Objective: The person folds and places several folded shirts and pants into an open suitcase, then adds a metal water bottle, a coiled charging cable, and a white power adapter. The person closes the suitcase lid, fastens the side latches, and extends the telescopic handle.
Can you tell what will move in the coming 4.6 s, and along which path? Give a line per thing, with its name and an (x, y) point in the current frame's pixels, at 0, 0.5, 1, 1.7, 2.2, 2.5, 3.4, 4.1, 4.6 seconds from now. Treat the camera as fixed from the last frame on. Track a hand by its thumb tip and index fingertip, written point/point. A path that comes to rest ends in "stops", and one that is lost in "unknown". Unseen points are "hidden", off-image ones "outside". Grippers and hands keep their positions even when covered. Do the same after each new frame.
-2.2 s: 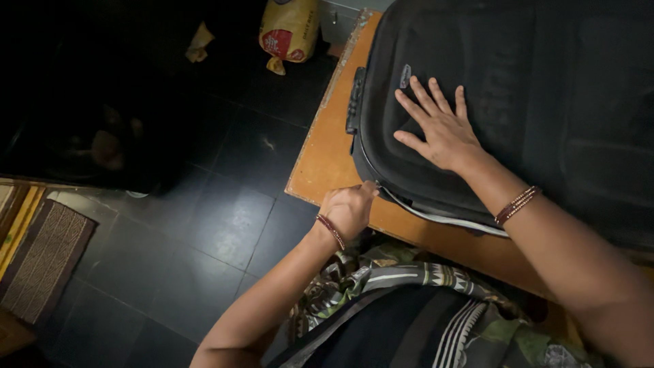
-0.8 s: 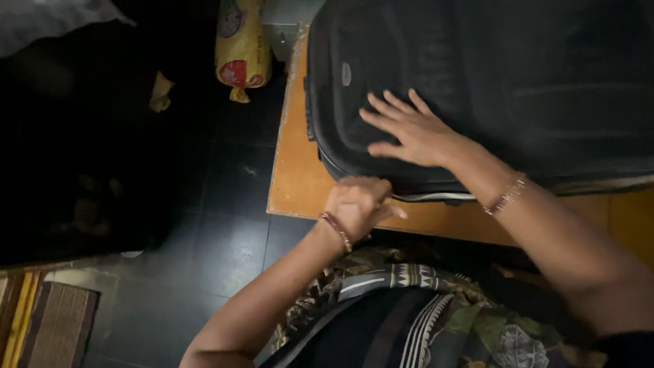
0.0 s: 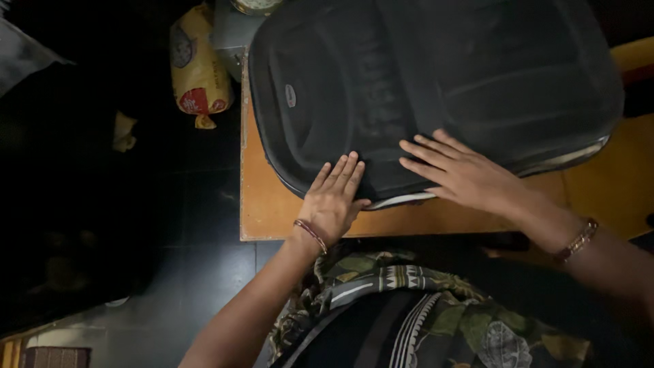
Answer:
dark grey suitcase: (429, 82) (427, 91) (429, 84) (417, 96) (417, 95) (425, 90) (410, 96) (412, 89) (413, 97)
left hand: (368, 203)/(360, 160) (362, 203)/(359, 161) (348, 176)/(359, 166) (354, 190)/(366, 168) (355, 193)/(368, 166) (355, 192)/(373, 166) (482, 162)/(520, 121) (496, 154)/(524, 120) (482, 197)/(515, 154)
right hand: (422, 200)/(395, 159) (460, 168)/(411, 152) (370, 240)/(355, 231) (346, 217)/(350, 223) (368, 210)/(377, 223) (434, 207)/(431, 194) (582, 152)/(581, 159) (588, 138)/(583, 140) (568, 189)/(565, 192)

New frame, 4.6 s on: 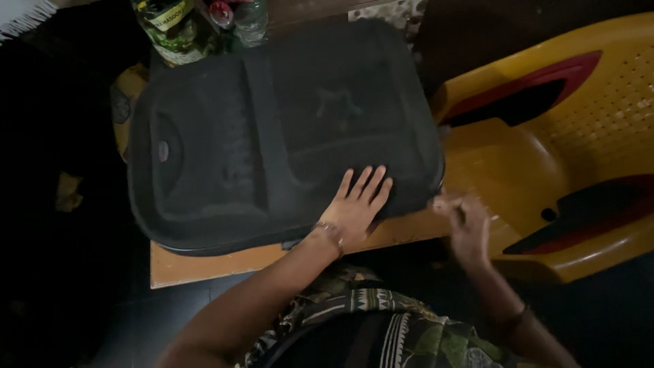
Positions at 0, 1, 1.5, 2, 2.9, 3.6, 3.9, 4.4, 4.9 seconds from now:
left hand: (368, 223)/(387, 180) (410, 238)/(430, 183) (420, 237)/(455, 195) (429, 235)/(459, 197) (441, 192)/(452, 167) (431, 127)/(426, 91) (405, 119)/(390, 84) (234, 139)/(212, 118) (249, 134)/(236, 106)
right hand: (445, 205)/(443, 209) (467, 198)/(471, 201) (463, 174)/(464, 174) (444, 108)/(449, 107) (387, 25)/(387, 20) (384, 13)/(387, 8) (365, 33)/(359, 13) (306, 106)/(297, 72) (260, 137)/(258, 97)

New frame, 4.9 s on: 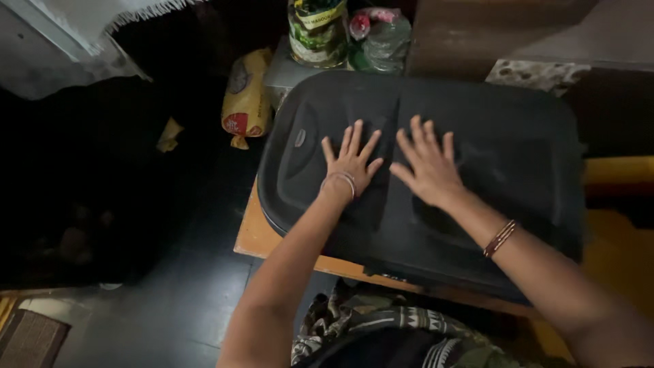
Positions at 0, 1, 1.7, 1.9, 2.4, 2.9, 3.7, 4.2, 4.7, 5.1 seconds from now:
dark grey suitcase: (424, 184) (431, 181) (430, 180) (438, 181) (437, 169) (426, 182) (427, 180) (435, 180) (432, 175) (435, 173)
left hand: (380, 158)/(377, 129) (379, 282)/(405, 246) (426, 266)/(445, 228) (429, 234)/(441, 200) (416, 162)/(424, 130) (383, 92)/(377, 67) (286, 165)/(297, 164) (272, 170)/(266, 153) (276, 167)/(272, 158) (273, 169)/(273, 159)
right hand: (392, 166)/(403, 129) (418, 321)/(407, 290) (397, 278)/(402, 279) (423, 237)/(420, 240) (405, 161)/(416, 129) (458, 93)/(477, 72) (609, 234)/(579, 235) (619, 261)/(604, 255) (399, 308)/(395, 277) (386, 296)/(393, 282)

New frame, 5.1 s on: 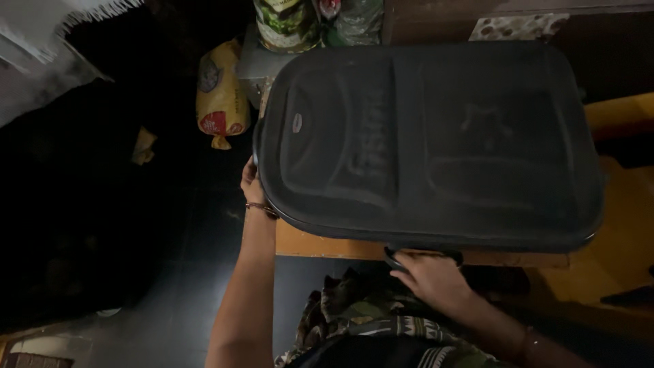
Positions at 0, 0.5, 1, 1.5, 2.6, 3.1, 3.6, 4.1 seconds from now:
dark grey suitcase: (429, 148) (459, 153) (463, 61) (458, 68) (460, 81) (463, 82) (444, 87) (462, 88)
left hand: (262, 164)/(259, 154) (246, 145)/(239, 128) (254, 38)/(240, 19) (272, 32)/(252, 8) (330, 29)/outside (322, 19)/outside (437, 73)/(424, 17) (388, 97)/(376, 49)
right hand: (394, 279)/(399, 264) (448, 227)/(464, 208) (410, 38)/(452, 8) (402, 69)/(425, 35) outside (495, 48)/outside (620, 17)/outside (409, 113)/(419, 47)

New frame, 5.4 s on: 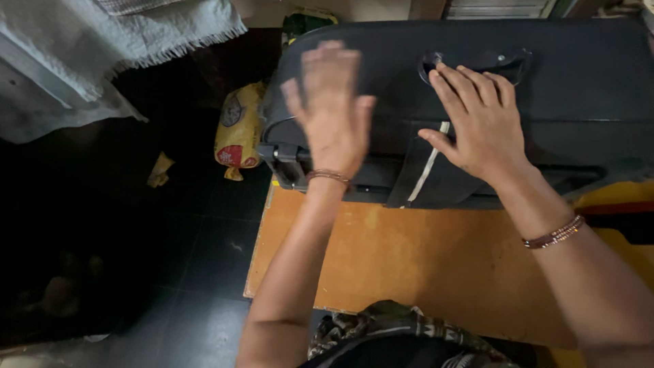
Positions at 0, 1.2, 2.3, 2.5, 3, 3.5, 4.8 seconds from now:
dark grey suitcase: (460, 112) (473, 115) (457, 119) (434, 118) (464, 127) (465, 143) (452, 124)
left hand: (364, 94)/(345, 57) (393, 214)/(392, 198) (288, 152)/(273, 131) (279, 178)/(262, 159) (262, 179)/(244, 147) (576, 134)/(592, 91) (293, 176)/(285, 163)
right hand: (420, 132)/(437, 74) (435, 156)/(457, 108) (427, 141)/(447, 96) (426, 137)/(443, 91) (617, 170)/outside (618, 219)/outside (552, 110)/(549, 89)

